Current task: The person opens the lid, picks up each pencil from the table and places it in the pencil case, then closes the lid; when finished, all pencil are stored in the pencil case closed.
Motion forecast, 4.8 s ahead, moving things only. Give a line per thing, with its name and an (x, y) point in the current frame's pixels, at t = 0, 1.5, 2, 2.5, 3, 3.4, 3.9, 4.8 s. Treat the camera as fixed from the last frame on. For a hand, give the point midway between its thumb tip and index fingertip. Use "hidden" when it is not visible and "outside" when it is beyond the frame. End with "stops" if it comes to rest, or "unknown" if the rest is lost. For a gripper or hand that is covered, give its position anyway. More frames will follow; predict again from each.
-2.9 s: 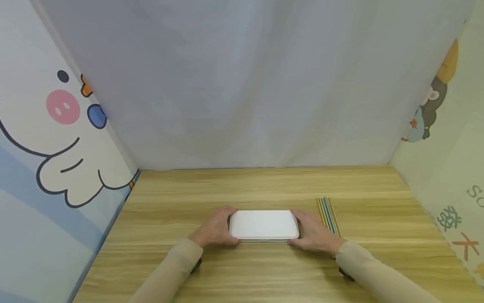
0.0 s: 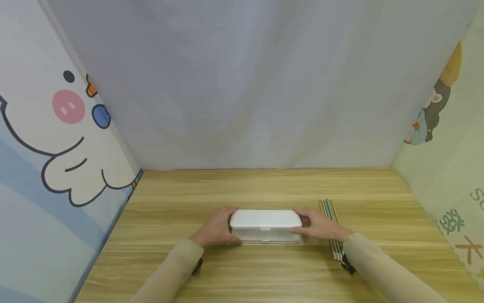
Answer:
right hand: (285, 215) (286, 209) (285, 207) (286, 207) (284, 202) (285, 200) (286, 198) (284, 195)

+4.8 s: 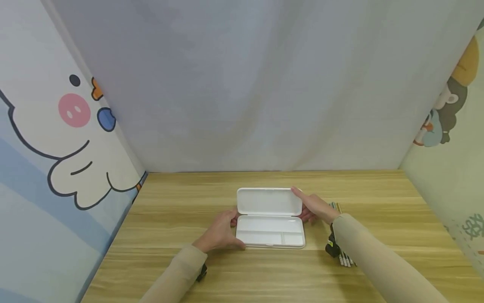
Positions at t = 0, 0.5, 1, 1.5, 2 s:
right hand: (289, 198) (289, 201) (289, 203) (294, 196) (299, 198)

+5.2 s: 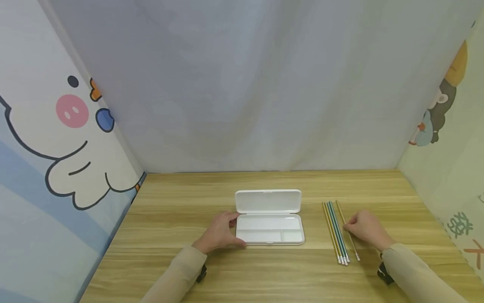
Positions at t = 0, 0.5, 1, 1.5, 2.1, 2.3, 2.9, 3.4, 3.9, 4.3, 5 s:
yellow pencil: (347, 230) (349, 230) (345, 218) (336, 211) (313, 207) (303, 210) (287, 217) (279, 222) (274, 224) (271, 228) (270, 230)
right hand: (338, 224) (338, 225) (335, 211) (325, 202) (305, 204) (296, 207) (279, 214) (272, 218) (266, 220) (264, 223) (262, 224)

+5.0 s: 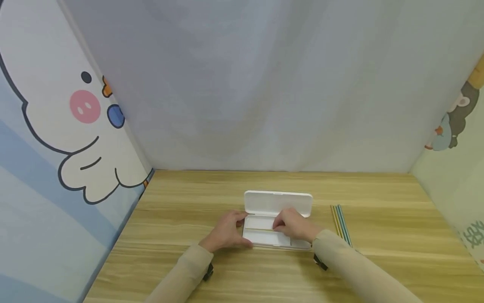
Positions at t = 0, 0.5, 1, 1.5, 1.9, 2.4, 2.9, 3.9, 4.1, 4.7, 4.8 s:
teal pencil: (347, 231) (347, 231) (347, 231) (347, 231) (347, 231) (347, 231) (347, 231) (354, 234) (356, 234) (360, 230) (361, 231)
right hand: (269, 225) (270, 224) (277, 221) (285, 222) (300, 218) (318, 216) (336, 223) (339, 229) (340, 228) (344, 229) (345, 228)

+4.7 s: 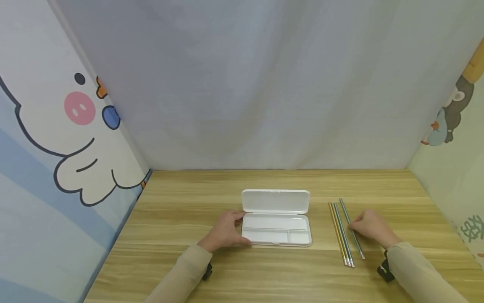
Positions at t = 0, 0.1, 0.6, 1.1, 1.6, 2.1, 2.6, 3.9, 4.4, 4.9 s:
teal pencil: (352, 228) (352, 229) (353, 220) (340, 203) (321, 203) (301, 212) (291, 218) (276, 226) stops
right hand: (342, 225) (343, 225) (343, 216) (331, 198) (314, 200) (295, 209) (285, 214) (269, 221) stops

